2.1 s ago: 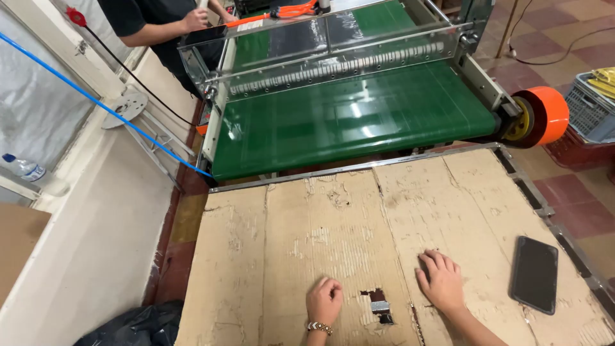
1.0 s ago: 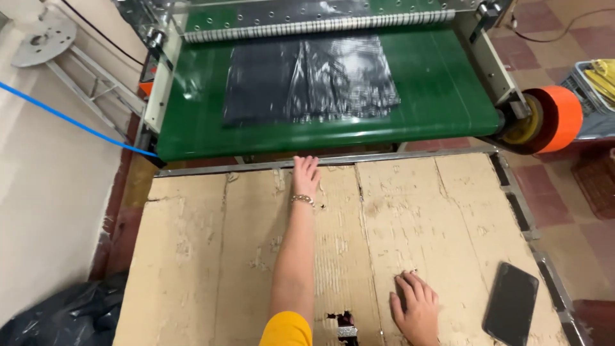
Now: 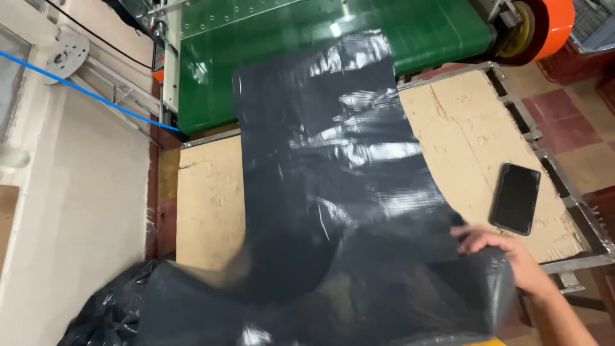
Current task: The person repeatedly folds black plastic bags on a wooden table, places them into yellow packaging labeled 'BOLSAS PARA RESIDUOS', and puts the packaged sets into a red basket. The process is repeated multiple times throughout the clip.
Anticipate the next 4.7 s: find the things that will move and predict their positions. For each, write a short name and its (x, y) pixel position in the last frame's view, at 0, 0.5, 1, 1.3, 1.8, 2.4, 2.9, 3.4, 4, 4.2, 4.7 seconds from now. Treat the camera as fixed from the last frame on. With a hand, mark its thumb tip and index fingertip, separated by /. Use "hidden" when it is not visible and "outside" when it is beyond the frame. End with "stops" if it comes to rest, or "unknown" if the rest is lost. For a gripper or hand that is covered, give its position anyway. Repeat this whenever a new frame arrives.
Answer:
black plastic bags: (332, 207) (334, 151) (327, 148) (330, 146) (340, 155) (332, 156) (320, 169) (323, 179) (308, 174) (298, 182) (297, 198)
right hand: (478, 260)/(468, 253) (422, 157)/(442, 149) (439, 185)/(447, 186) (454, 205)/(460, 207) (417, 158)/(432, 145) (390, 101)/(396, 94) (424, 150)/(420, 146) (369, 150)/(372, 127) (435, 118)/(439, 117) (460, 191)/(456, 193) (340, 233)/(337, 201)

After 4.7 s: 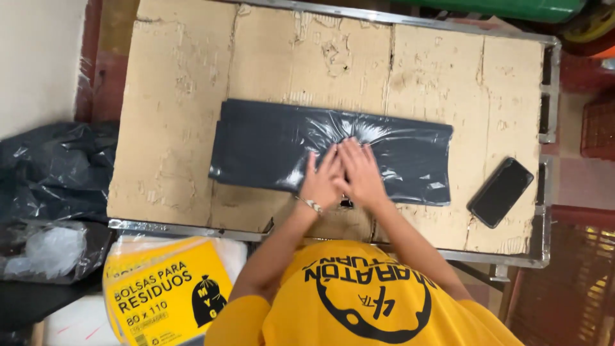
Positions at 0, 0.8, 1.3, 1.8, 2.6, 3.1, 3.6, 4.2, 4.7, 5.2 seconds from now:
black plastic bags: (332, 152) (345, 149) (347, 175) (385, 165) (375, 178) (333, 150) (333, 152) (344, 185) (361, 200) (313, 185)
yellow printed packaging sleeve: (168, 296) (168, 296) (168, 296) (168, 296) (168, 296) (165, 300) (167, 309) (124, 156) (258, 102) (266, 87)
left hand: (345, 185)/(345, 160) (282, 160)/(261, 126) (307, 227)/(298, 218) (326, 162)/(319, 162) (346, 189)/(344, 175) (228, 272)/(217, 276) (155, 302)/(155, 297) (220, 153)/(216, 141) (297, 150)/(293, 141) (255, 161)/(250, 149)
right hand: (334, 184)/(342, 147) (412, 143)/(444, 117) (306, 231)/(307, 212) (385, 215)/(385, 217) (414, 156)/(407, 135) (362, 151)/(365, 146) (364, 154)/(363, 147) (382, 187)/(384, 180) (401, 208)/(402, 203) (350, 223)/(350, 226)

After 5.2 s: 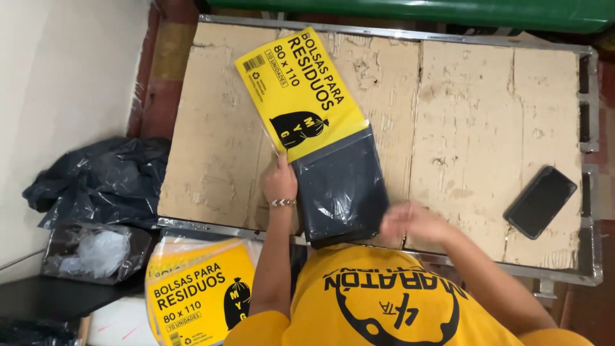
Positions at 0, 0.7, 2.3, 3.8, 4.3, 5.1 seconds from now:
black plastic bags: (341, 187) (347, 201) outside hidden hidden hidden
yellow printed packaging sleeve: (300, 96) (334, 164) outside hidden hidden hidden
left hand: (288, 165)/(283, 154) (306, 240)/(318, 227) unknown
right hand: (378, 218)/(377, 222) (400, 211)/(399, 221) outside (435, 163)/(446, 149) stops

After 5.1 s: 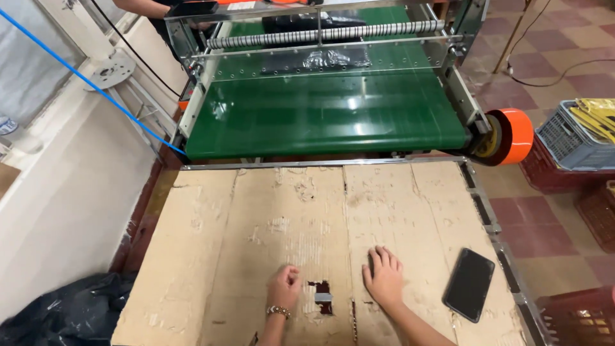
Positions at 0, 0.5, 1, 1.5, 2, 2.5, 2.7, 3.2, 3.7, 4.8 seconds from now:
black plastic bags: (315, 46) (315, 46) (315, 46) (315, 46) (315, 46) (315, 46) (319, 130) (306, 222) (313, 254) (316, 261)
left hand: (297, 280)/(299, 274) (303, 283)/(302, 277) (298, 284)/(301, 278) (299, 274)/(301, 272) (315, 193)/(314, 195) (281, 160)/(298, 161) (278, 172)/(291, 175) (247, 277)/(268, 281) (284, 264)/(286, 257) outside
right hand: (365, 265)/(371, 250) (363, 268)/(372, 250) (359, 270)/(369, 250) (358, 267)/(368, 249) (362, 268)/(370, 250) (364, 267)/(371, 250) (365, 263)/(372, 249) (407, 232)/(396, 232) (400, 276)/(399, 268) (417, 294)/(407, 287)

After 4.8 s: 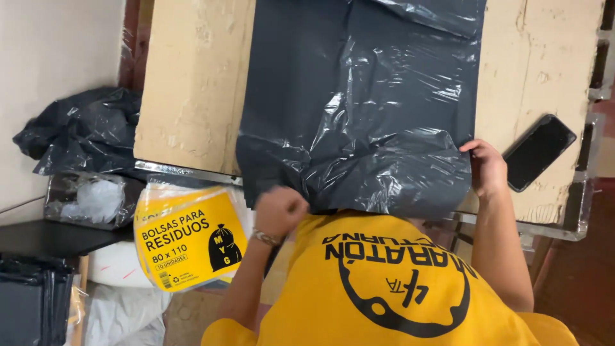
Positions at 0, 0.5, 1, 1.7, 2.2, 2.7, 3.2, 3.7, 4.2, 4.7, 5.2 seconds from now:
black plastic bags: (357, 106) (361, 103) (457, 135) outside (403, 8) (391, 39) (377, 49) (378, 67) (384, 77) (388, 90) (425, 33)
left hand: (304, 203)/(300, 208) (247, 184)/(247, 194) (126, 267)/(117, 241) (270, 55)/(245, 55) (243, 127)/(229, 125) (319, 66)/(308, 44) (376, 46)/(372, 9) (301, 51)/(296, 25) (285, 10)/outside (286, 28)/(284, 15) (244, 77)/(249, 80)
right hand: (474, 158)/(465, 151) (448, 150)/(445, 142) (538, 212)/(531, 210) (496, 81)/(517, 74) (474, 151)/(483, 147) (470, 88)/(485, 87) (463, 2)/(485, 9) (488, 41)/(491, 30) (468, 33)/(468, 21) (461, 48)/(470, 27) (489, 110)/(490, 111)

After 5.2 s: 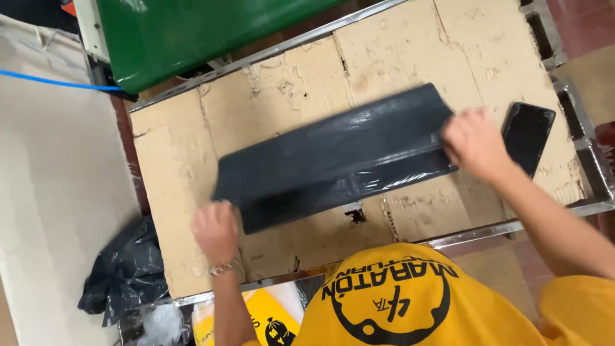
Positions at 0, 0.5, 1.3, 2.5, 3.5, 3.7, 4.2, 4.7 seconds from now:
black plastic bags: (336, 159) (341, 166) (336, 171) (382, 165) (358, 168) (359, 169) (361, 171) (358, 185)
yellow printed packaging sleeve: (252, 322) (252, 322) (252, 322) (252, 322) (252, 322) outside outside outside
left hand: (223, 206)/(228, 206) (358, 199)/(352, 176) (285, 179)/(257, 160) (329, 184)/(322, 190) (259, 302)/(262, 287) (271, 325)/(273, 329) (275, 325)/(278, 324) outside
right hand: (448, 135)/(449, 137) (323, 211)/(320, 173) (385, 132)/(402, 94) (395, 214)/(394, 200) (383, 151)/(382, 143) (385, 160)/(387, 154) (388, 162)/(391, 157) (389, 178)/(384, 168)

